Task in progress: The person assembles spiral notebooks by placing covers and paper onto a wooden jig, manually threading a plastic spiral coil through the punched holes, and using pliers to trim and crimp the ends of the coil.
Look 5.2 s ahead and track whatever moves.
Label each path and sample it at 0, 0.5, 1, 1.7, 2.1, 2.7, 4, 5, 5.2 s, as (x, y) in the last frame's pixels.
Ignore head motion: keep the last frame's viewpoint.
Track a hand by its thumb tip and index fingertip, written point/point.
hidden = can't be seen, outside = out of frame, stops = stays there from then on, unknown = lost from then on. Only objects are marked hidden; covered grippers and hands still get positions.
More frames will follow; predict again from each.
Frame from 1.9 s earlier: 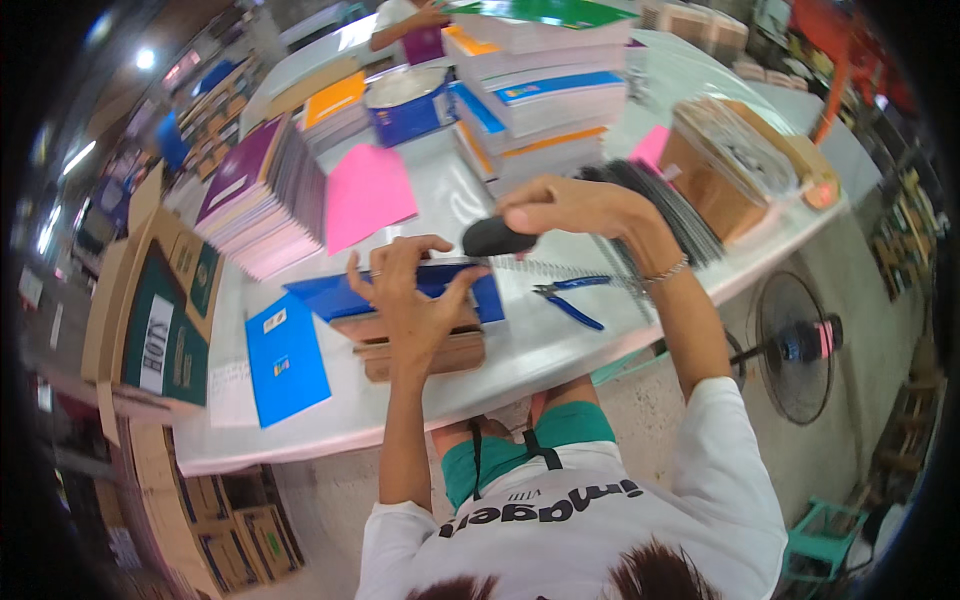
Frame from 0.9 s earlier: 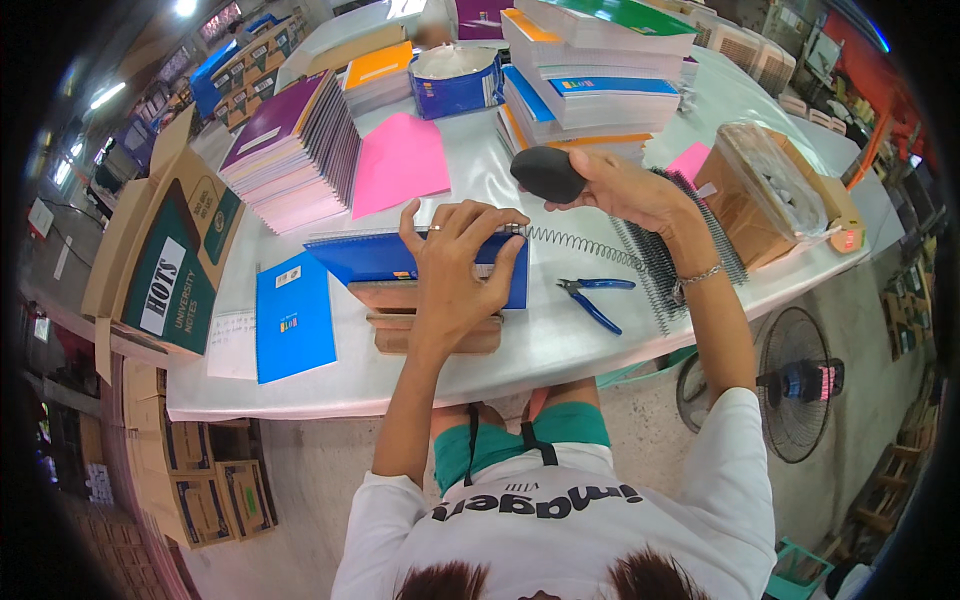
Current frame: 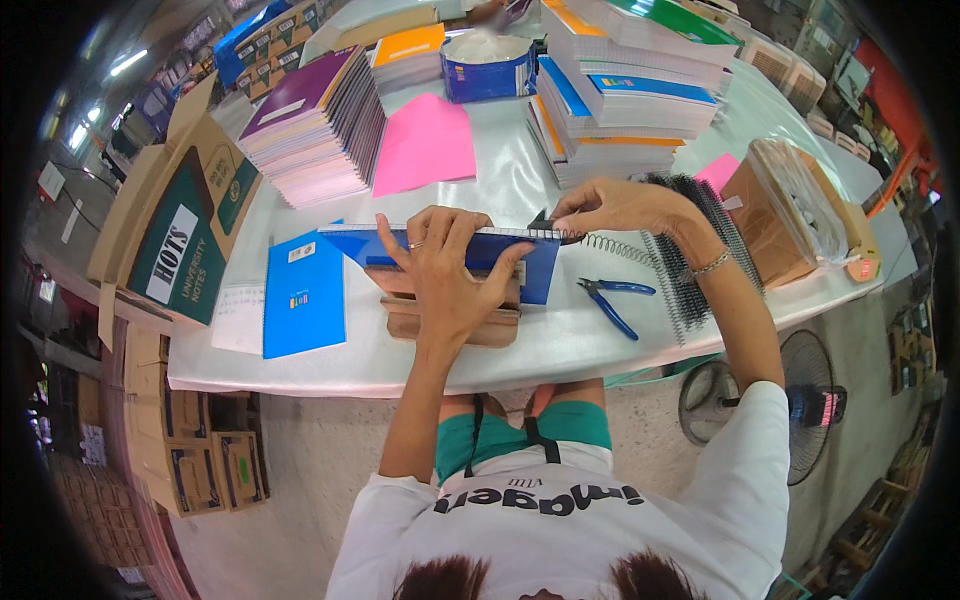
black rubber pad: (546, 223) (582, 162) (586, 234) (597, 190) (620, 173) (596, 201) hidden hidden (598, 216)
black spiral coil: (650, 258) (647, 270) (647, 270) (647, 270) (647, 270) (647, 270) (647, 248) (616, 252) (600, 285)
left hand: (524, 252)/(488, 230) (521, 247)/(489, 225) (527, 243)/(498, 224) (545, 244)/(518, 225) (541, 242)/(517, 227) (543, 237)/(516, 219) (540, 246)/(520, 229) (541, 261)/(521, 240) (530, 274)/(511, 247)
right hand: (565, 227)/(560, 226) (585, 224)/(581, 167) (602, 285)/(592, 254) (628, 159)/(583, 174) (654, 141)/(583, 163) (586, 204)/(577, 192) (564, 240)/(563, 229) (553, 214)/(554, 221) (581, 213)/(590, 191)

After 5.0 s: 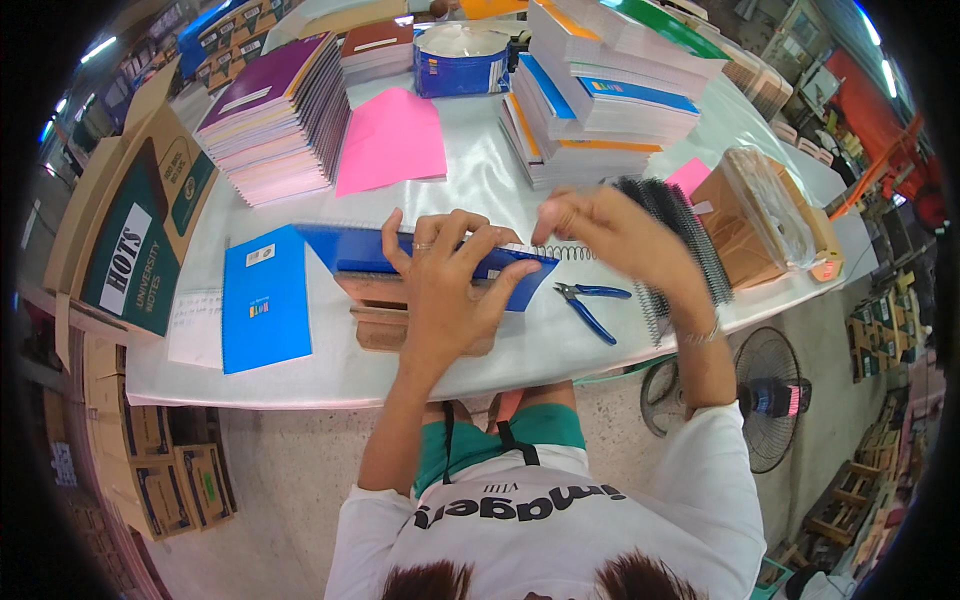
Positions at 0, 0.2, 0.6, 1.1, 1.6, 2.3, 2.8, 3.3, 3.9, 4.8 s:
black rubber pad: hidden (576, 219) (576, 219) (563, 253) (541, 271) (516, 244) (538, 207) (513, 154) (473, 190) (458, 238)
black spiral coil: (630, 267) (617, 302) (617, 302) (607, 337) (614, 359) (611, 310) (593, 270) (576, 268) (572, 265) (552, 291)
left hand: (531, 268)/(511, 246) (521, 282)/(502, 253) (514, 291)/(471, 252) (515, 287)/(466, 256) (508, 293)/(463, 258) (510, 283)/(457, 212) (486, 260)/(435, 191) (441, 249)/(390, 216) (442, 248)/(392, 215) (427, 262)/(384, 225)
right hand: (545, 219)/(542, 225) (561, 215)/(568, 193) (562, 228)/(575, 212) (622, 285)/(563, 264) (557, 283)/(538, 250) (517, 251)/(516, 238) (518, 220)/(538, 205) (519, 144)/(503, 164) (478, 198)/(454, 194) (462, 216)/(446, 226)

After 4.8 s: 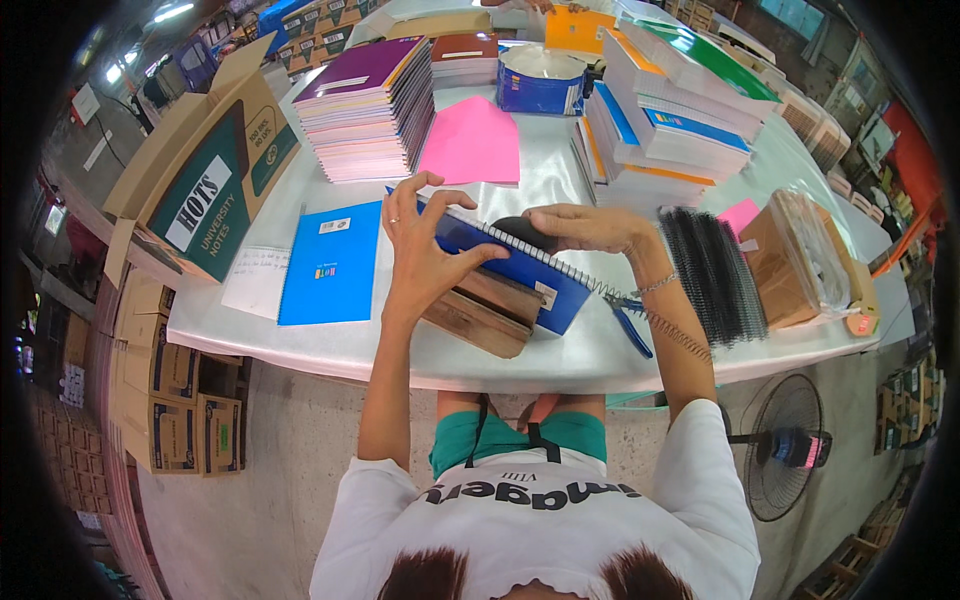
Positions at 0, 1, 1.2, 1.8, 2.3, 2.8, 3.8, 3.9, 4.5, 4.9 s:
dark blue notebook: (495, 258) (502, 260) (498, 259) (496, 254) (498, 259) (505, 257) (504, 247) (506, 245) (514, 242) (505, 246)
black rubber pad: (523, 235) (530, 212) (495, 218) (516, 205) (506, 200) (493, 207) (488, 188) (504, 178) (515, 163) (493, 177)
black spiral coil: (600, 288) (576, 275) (573, 272) (574, 260) (571, 258) (576, 259) (547, 228) (548, 224) (564, 206) (552, 223)
left hand: (494, 251)/(462, 212) (474, 241)/(443, 207) (474, 240)/(440, 205) (481, 235)/(448, 202) (477, 233)/(442, 193) (476, 230)/(441, 196) (448, 201)/(426, 170) (446, 202)/(424, 171) (440, 192)/(428, 166) (442, 188)/(425, 157)
right hand: (531, 214)/(513, 225) (555, 196)/(506, 193) (504, 221)/(490, 215) (523, 195)/(506, 201) (503, 210)/(500, 209) (494, 190)/(487, 202) (516, 162)/(497, 174) (523, 147)/(499, 164) (533, 159)/(516, 169) (506, 169)/(499, 177)

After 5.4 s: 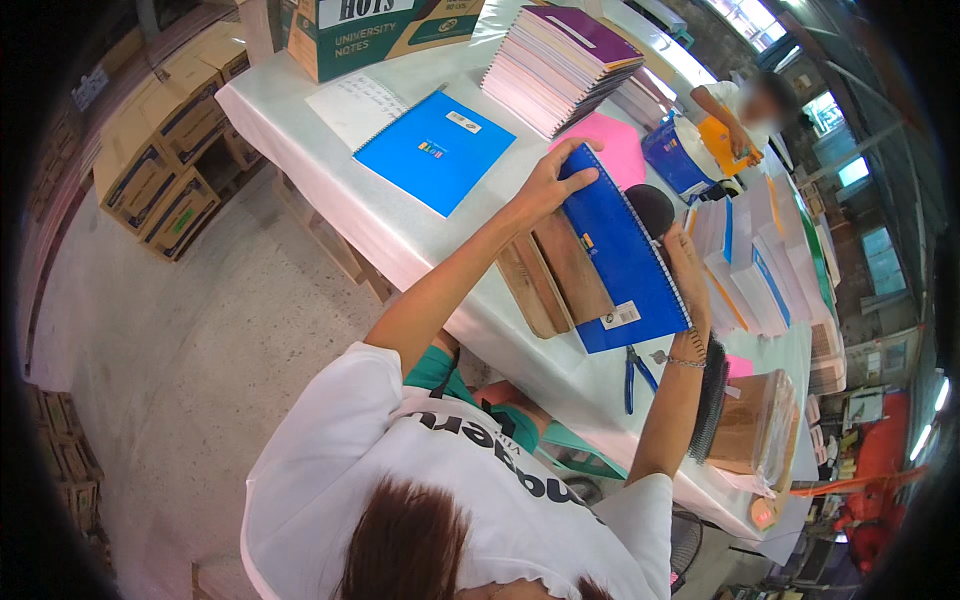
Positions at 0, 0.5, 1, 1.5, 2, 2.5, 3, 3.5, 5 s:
dark blue notebook: (619, 258) (627, 248) (628, 247) (644, 255) (643, 250) (641, 251) (642, 255) (641, 257) (650, 247)
black rubber pad: (648, 211) (699, 196) (631, 222) (641, 220) (613, 199) (611, 206) (582, 185) (628, 186) (661, 355)
black spiral coil: (660, 256) (659, 229) (658, 238) (699, 233) (724, 242) (756, 239) (733, 236) (694, 245) (685, 219)
blue-handled pliers: (638, 374) (638, 374) (638, 374) (638, 374) (638, 374) (638, 374) (638, 374) (638, 374) (561, 242)
wooden jig: (552, 274) (558, 287) (570, 291) stops
left hand: (601, 173)/(599, 143) (590, 205)/(577, 183) (591, 221)/(584, 200) (580, 221)/(569, 205) (581, 213)/(568, 194) (578, 219)/(559, 196) (574, 222)/(542, 192) (574, 224)/(546, 190) (555, 215)/(569, 202)
right hand: (671, 222)/(647, 215) (706, 215)/(703, 206) (644, 207)/(640, 212) (667, 197)/(658, 214) (624, 167)/(623, 186) (619, 168)/(625, 191) (581, 157)/(589, 176) (643, 185)/(638, 180) (537, 253)/(575, 244)

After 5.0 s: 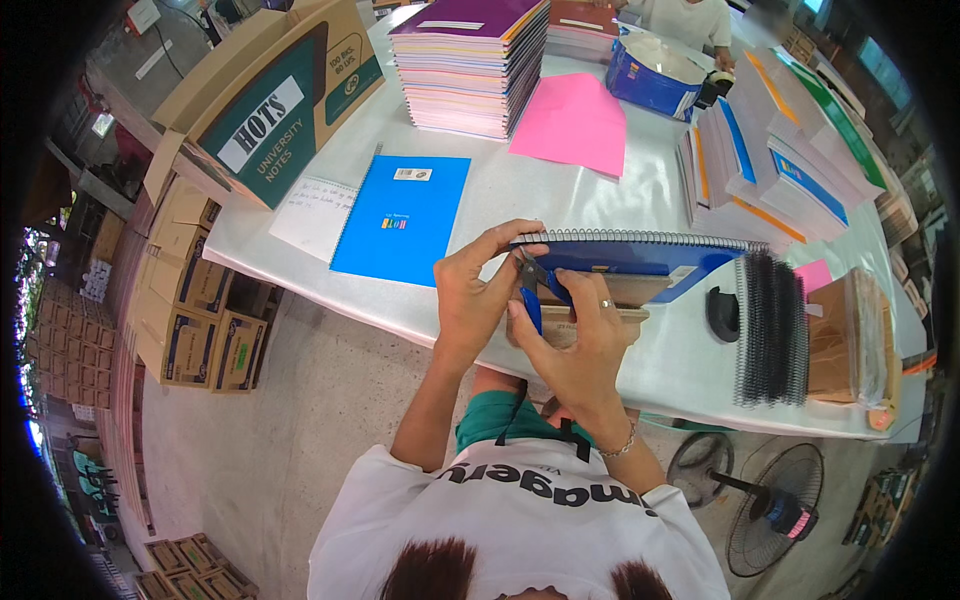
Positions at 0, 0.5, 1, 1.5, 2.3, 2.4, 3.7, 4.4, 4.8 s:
dark blue notebook: (630, 262) (621, 268) (431, 197) (387, 217) (400, 209) stops
black spiral coil: (642, 237) (629, 250) (479, 143) (428, 234) (452, 214) (453, 238) stops
blue-handled pliers: (537, 286) (552, 349) (691, 359) (688, 358) (701, 368) stops
green notebook: (850, 130) (850, 130) (850, 130) (850, 130) (850, 130) (850, 130) (883, 150) hidden (812, 188)
left hand: (526, 250)/(533, 228) (521, 251)/(526, 211) (343, 95)/(364, 76) (434, 224)/(413, 199) (464, 243)/(429, 209) (449, 251)/(414, 216) (517, 262)/(513, 223) (524, 244)/(506, 197) (660, 165)/(616, 74)
right hand: (520, 307)/(556, 276) (553, 329)/(539, 317) (685, 359)/(705, 341) (684, 357)/(703, 340) (892, 179)/(895, 171) (889, 168)/(891, 170) (849, 143)/(851, 147) (909, 224)/(925, 213) (832, 255)/(852, 230)

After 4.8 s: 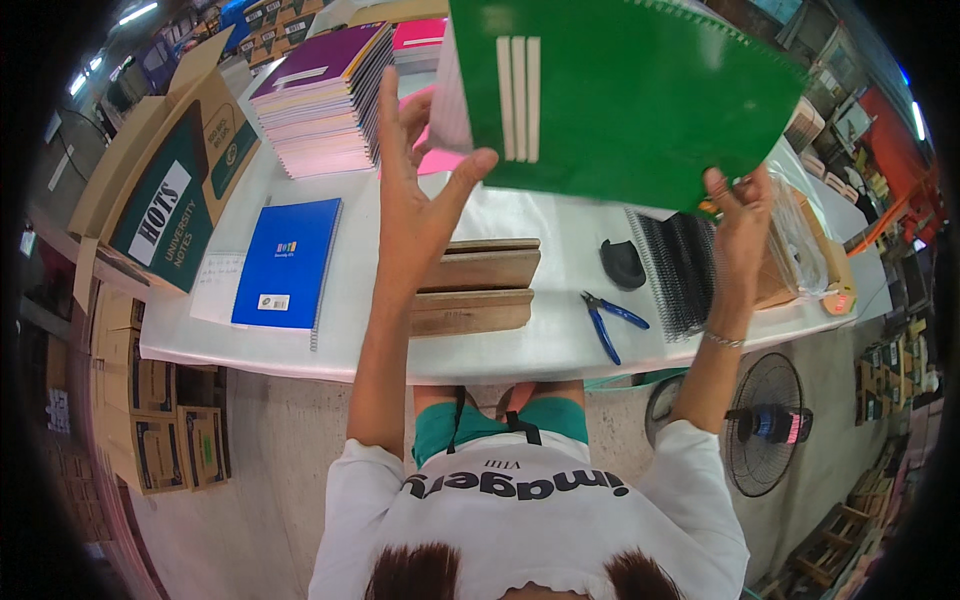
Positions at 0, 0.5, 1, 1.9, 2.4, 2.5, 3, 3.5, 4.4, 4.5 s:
green notebook: (622, 102) (582, 190) (587, 190) (603, 204) (488, 223) (460, 233) (443, 231) stops
left hand: (479, 144)/(421, 78) (485, 190)/(466, 155) (497, 198)/(490, 160) (536, 186)/(561, 149) (389, 250)/(362, 204) (387, 258)/(355, 228) (388, 258)/(365, 224) (316, 200)/(342, 194) (575, 239)/(538, 207) (570, 235)/(540, 212)
right hand: (707, 166)/(722, 136) (621, 229)/(640, 200) (622, 233)/(640, 205) (609, 244)/(627, 220) (559, 253)/(568, 223) (534, 282)/(546, 246) (682, 213)/(699, 200) (658, 223)/(666, 212) (606, 222)/(594, 202) (592, 230)/(580, 209)

